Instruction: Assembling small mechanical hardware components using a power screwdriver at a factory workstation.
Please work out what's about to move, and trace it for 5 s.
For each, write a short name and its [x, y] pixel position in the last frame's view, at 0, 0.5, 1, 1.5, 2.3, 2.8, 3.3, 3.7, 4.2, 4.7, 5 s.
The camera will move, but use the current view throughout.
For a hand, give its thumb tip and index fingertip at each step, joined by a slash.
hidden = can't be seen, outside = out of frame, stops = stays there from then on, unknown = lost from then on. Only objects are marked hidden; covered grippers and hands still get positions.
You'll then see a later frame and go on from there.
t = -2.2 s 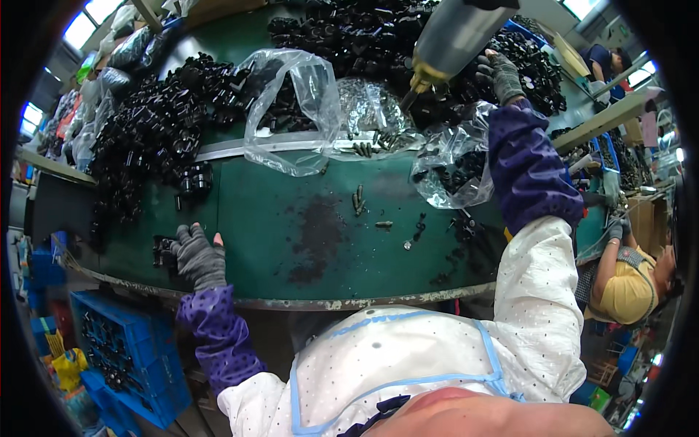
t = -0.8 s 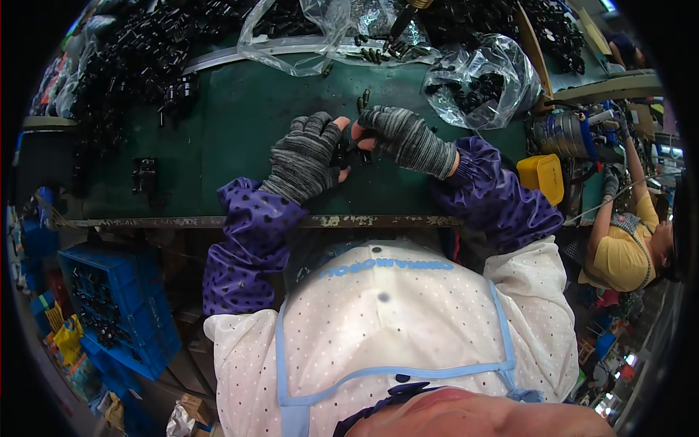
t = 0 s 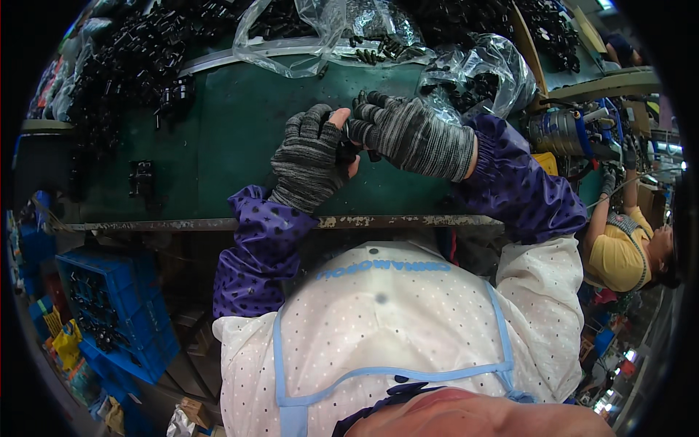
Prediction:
black hardware assembly: [347, 150] [347, 144] [336, 139] [349, 138] [345, 155] [343, 151] [343, 149] [346, 152] [349, 147] [349, 161] [347, 162]
silver power screwdriver: [407, 9] [407, 9] [415, 29] [425, 36] hidden hidden [450, 5] stops
small black clip: hidden hidden hidden hidden [417, 135] [363, 135] [356, 139] hidden hidden hidden hidden
left hand: [349, 155]/[340, 109] [346, 154]/[337, 106] [334, 146]/[322, 101] [347, 142]/[337, 91] [337, 170]/[343, 140] [338, 170]/[355, 147] [339, 168]/[355, 147] [340, 170]/[354, 147] [332, 167]/[341, 131] [330, 168]/[344, 135] [325, 158]/[342, 137]
right hand: [361, 142]/[352, 130] [398, 80]/[401, 46] outside [477, 2]/outside [423, 142]/[424, 132] [368, 136]/[361, 124] [360, 140]/[354, 129] [383, 148]/[372, 125] [420, 107]/[416, 90] [357, 132]/[344, 114] [363, 125]/[343, 101]

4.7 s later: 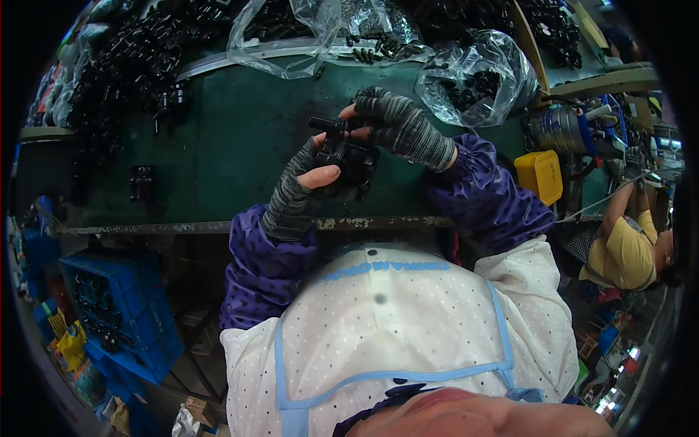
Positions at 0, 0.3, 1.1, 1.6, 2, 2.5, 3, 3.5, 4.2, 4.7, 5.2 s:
black hardware assembly: [349, 162] [348, 163] [348, 164] [362, 148] [501, 43] hidden hidden hidden hidden hidden hidden
black hardware assembly: [141, 182] [141, 182] [141, 182] [141, 182] [141, 182] [140, 178] [290, 148] [327, 160] [332, 157] [318, 141] [333, 148]
silver power screwdriver: [455, 2] [455, 2] [455, 2] [455, 2] [455, 2] [455, 2] [455, 2] [455, 2] [455, 2] outside [446, 23]
left hand: [330, 169]/[344, 135] [324, 159]/[343, 137] [340, 170]/[343, 136] [352, 157]/[365, 126] [297, 159]/[307, 133] [159, 177]/[146, 168] [280, 157]/[265, 138] [322, 177]/[327, 126] [338, 167]/[334, 118] [331, 148]/[318, 100] [344, 153]/[335, 101]
right hand: [359, 132]/[345, 113] [364, 125]/[343, 101] [345, 132]/[347, 117] [374, 158]/[368, 125] [508, 47]/[501, 47] [526, 45]/[515, 39] [365, 98]/[358, 89] [361, 143]/[353, 128] [360, 155]/[348, 134] unknown

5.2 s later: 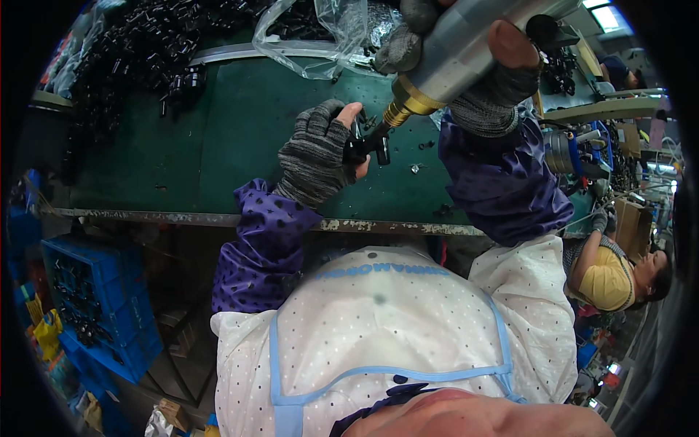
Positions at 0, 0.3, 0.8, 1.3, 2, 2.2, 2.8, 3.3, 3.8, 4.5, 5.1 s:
black hardware assembly: [359, 146] [357, 154] [368, 149] [366, 142] [373, 143] [379, 145] [375, 148] [376, 149] [384, 143] hidden hidden
black hardware assembly: [183, 84] [183, 84] [183, 84] [183, 84] [183, 84] [183, 84] [183, 84] [183, 84] [183, 84] [183, 84] [217, 89]
silver power screwdriver: [461, 46] [449, 44] hidden hidden [459, 19] stops
small black clip: hidden hidden [395, 143] [366, 145] hidden hidden hidden hidden hidden hidden hidden
left hand: [356, 156]/[357, 104] [348, 157]/[354, 111] [341, 171]/[352, 143] [341, 172]/[365, 149] [340, 172]/[360, 145] [341, 172]/[352, 132] [340, 151]/[342, 129] [348, 155]/[355, 133] [361, 156]/[360, 128] [293, 143]/[297, 122] [228, 102]/[227, 79]
right hand: [525, 49]/outside [469, 70]/[428, 23] [407, 141]/[401, 140] [374, 139]/[368, 133] [405, 144]/[397, 114] [452, 112]/[463, 105] [379, 127]/[379, 110] [364, 126]/[362, 108] [365, 119]/[367, 98] [515, 75]/[519, 67] [441, 106]/[437, 94]

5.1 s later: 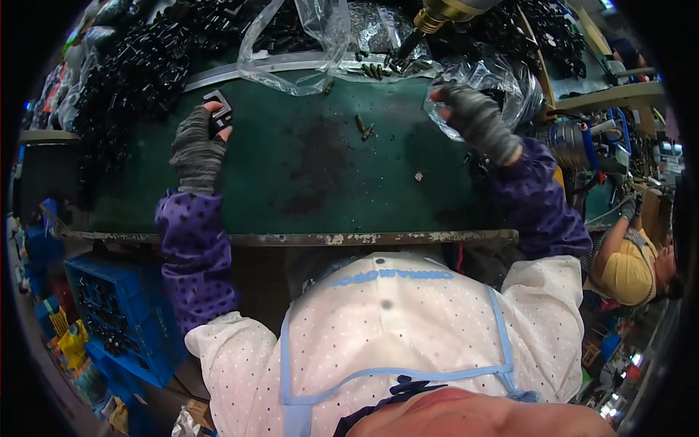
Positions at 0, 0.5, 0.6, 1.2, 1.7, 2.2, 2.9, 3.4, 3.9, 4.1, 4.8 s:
black hardware assembly: [217, 113] [306, 173] [307, 169] [326, 169] [340, 166] [349, 167] [361, 179] [357, 178] [353, 175] [352, 172] [364, 170]
silver power screwdriver: [450, 9] [450, 9] [450, 9] [450, 9] [450, 9] [451, 60] hidden hidden [402, 37] stops
small metal screw: hidden hidden [377, 113] [340, 158] hidden hidden hidden hidden hidden hidden hidden
left hand: [230, 122]/[227, 100] [300, 180]/[288, 134] [302, 183]/[298, 132] [331, 183]/[323, 130] [342, 167]/[329, 119] [349, 170]/[334, 116] [339, 191]/[353, 158] [341, 192]/[356, 166] [342, 193]/[364, 170] [343, 193]/[364, 170] [337, 185]/[346, 149]
right hand: [444, 109]/[439, 96] [372, 103]/[368, 95] [380, 112]/[376, 102] [345, 162]/[345, 148] unknown

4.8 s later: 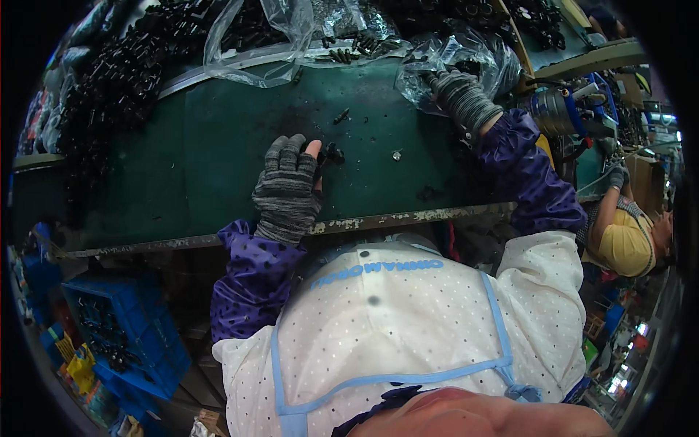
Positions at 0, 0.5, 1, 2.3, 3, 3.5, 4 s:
black hardware assembly: [325, 157] [315, 174] [319, 174] [450, 41] hidden hidden hidden
left hand: [308, 178]/[310, 140] [297, 170]/[310, 149] [306, 172]/[319, 147] [230, 155]/[245, 131] [186, 212]/[187, 198] [192, 289]/[197, 286] [171, 261]/[173, 263]
right hand: [430, 90]/[425, 75] [336, 136]/[327, 125] [318, 143]/[313, 125] [464, 39]/[448, 39] [336, 113]/[324, 104] [429, 43]/[425, 29] [505, 99]/[500, 80]

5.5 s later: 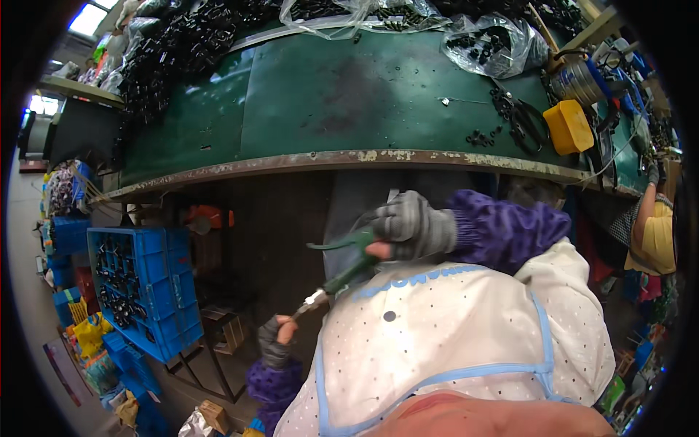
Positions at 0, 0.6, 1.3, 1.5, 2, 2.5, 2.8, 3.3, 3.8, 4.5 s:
green air blow gun: [355, 253] [359, 291] [435, 245] [445, 244] [342, 220] [454, 207] [362, 193] [437, 198] [412, 192] [405, 217]
left hand: [290, 321]/[293, 323] [272, 371]/[273, 370] [333, 267]/[335, 273] [354, 266]/[354, 272] [311, 294]/[308, 296] [264, 290]/[260, 291] [264, 318]/[261, 324] [332, 282]/[329, 274] [352, 286]/[353, 281] [345, 302]/[357, 292]
right hand: [369, 254]/[380, 238] [397, 296]/[405, 285] [430, 202]/[410, 163] [447, 253]/[417, 196] [345, 239]/[316, 200] [472, 202]/[407, 155] [356, 187]/[341, 176] [426, 184]/[421, 178] [399, 182]/[396, 180] [387, 217]/[386, 210]

